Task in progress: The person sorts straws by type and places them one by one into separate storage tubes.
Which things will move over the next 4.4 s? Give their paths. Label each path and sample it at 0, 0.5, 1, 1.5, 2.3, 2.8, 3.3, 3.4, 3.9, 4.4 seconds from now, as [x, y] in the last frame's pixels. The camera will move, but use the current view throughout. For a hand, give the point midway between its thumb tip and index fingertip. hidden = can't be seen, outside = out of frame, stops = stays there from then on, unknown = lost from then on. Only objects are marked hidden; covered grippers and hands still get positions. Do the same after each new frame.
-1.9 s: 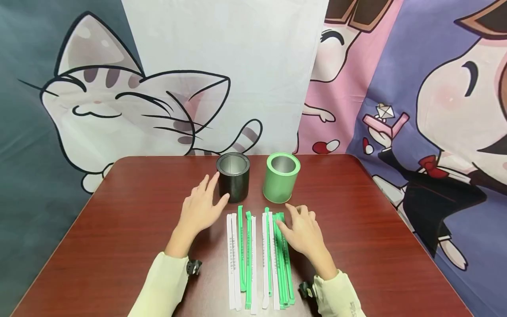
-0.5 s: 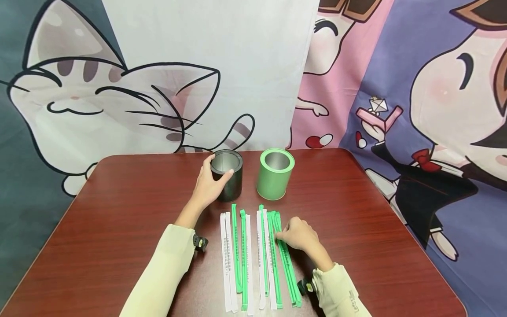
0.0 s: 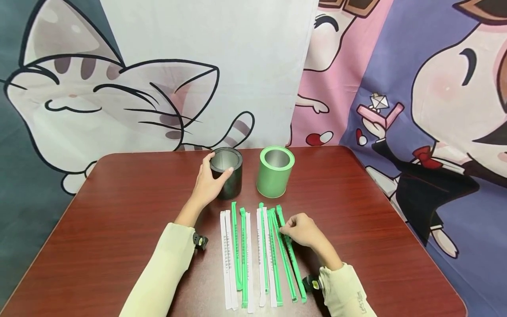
green wrapped straw: [292, 253] [295, 244] [290, 229] [282, 203] [275, 165] [270, 141] [258, 139] [255, 142] [242, 157] [237, 162]
right hand: [284, 234] [287, 223] [286, 209] [283, 185] [283, 149] [280, 128] [267, 129] [264, 133] [255, 145] [258, 162]

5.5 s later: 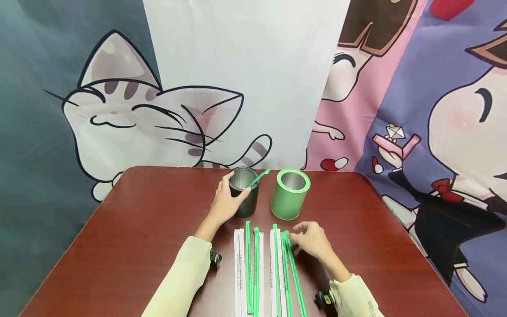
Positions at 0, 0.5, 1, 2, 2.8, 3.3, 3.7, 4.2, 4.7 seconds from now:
green wrapped straw: [295, 277] [296, 277] [304, 278] [302, 258] [290, 213] [292, 181] [293, 164] [286, 165] [269, 175]
right hand: [289, 235] [291, 255] [296, 257] [296, 233] [297, 194] [304, 168] [308, 155] [299, 159] [284, 169]

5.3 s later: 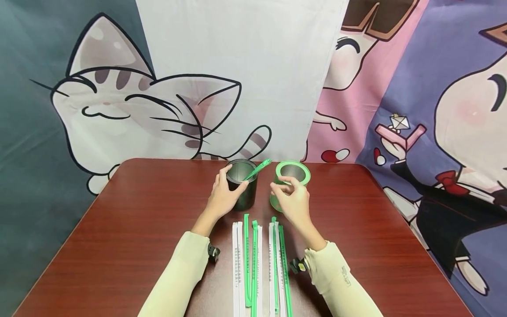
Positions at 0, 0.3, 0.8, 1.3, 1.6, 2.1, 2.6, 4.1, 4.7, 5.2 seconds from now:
green wrapped straw: [286, 274] [286, 274] [286, 274] [286, 274] [286, 273] [286, 274] [289, 274] [286, 241] [277, 200] [284, 169]
right hand: [274, 182] [274, 195] [277, 212] [278, 224] [279, 229] [280, 235] [285, 240] [285, 205] [290, 172] [303, 147]

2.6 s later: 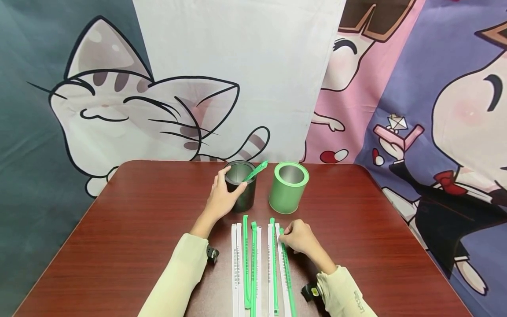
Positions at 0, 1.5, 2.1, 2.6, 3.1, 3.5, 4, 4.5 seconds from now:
green wrapped straw: [288, 276] [284, 242] [275, 201] [282, 170] [280, 155] [266, 166] [256, 171] [256, 171]
right hand: [284, 241] [284, 206] [289, 173] [301, 148] [300, 139] [281, 155] [279, 163] [277, 188]

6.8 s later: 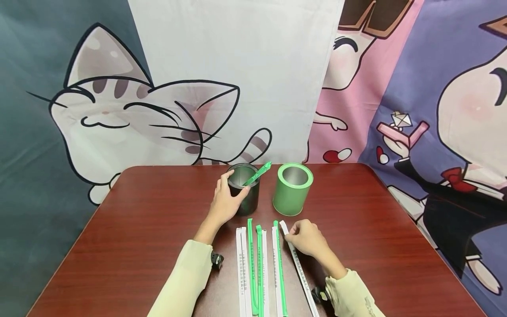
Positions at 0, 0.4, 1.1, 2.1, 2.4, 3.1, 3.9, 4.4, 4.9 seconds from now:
white wrapped straw: [300, 270] [297, 263] [292, 233] [288, 168] [285, 161] [272, 167] [263, 176] [257, 176] hidden
right hand: [290, 240] [286, 231] [294, 200] [310, 154] [311, 149] [293, 158] [295, 167] [281, 175] [281, 189]

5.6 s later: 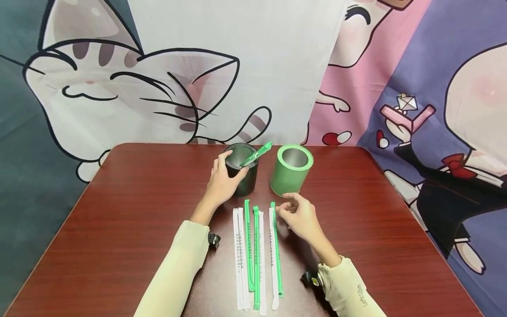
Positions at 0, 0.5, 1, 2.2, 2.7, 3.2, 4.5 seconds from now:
green wrapped straw: [277, 249] [277, 249] [277, 249] [287, 254] [291, 244] [287, 227] [298, 145]
right hand: [279, 204] [277, 213] [276, 217] [280, 219] [284, 212] [288, 198] [312, 135]

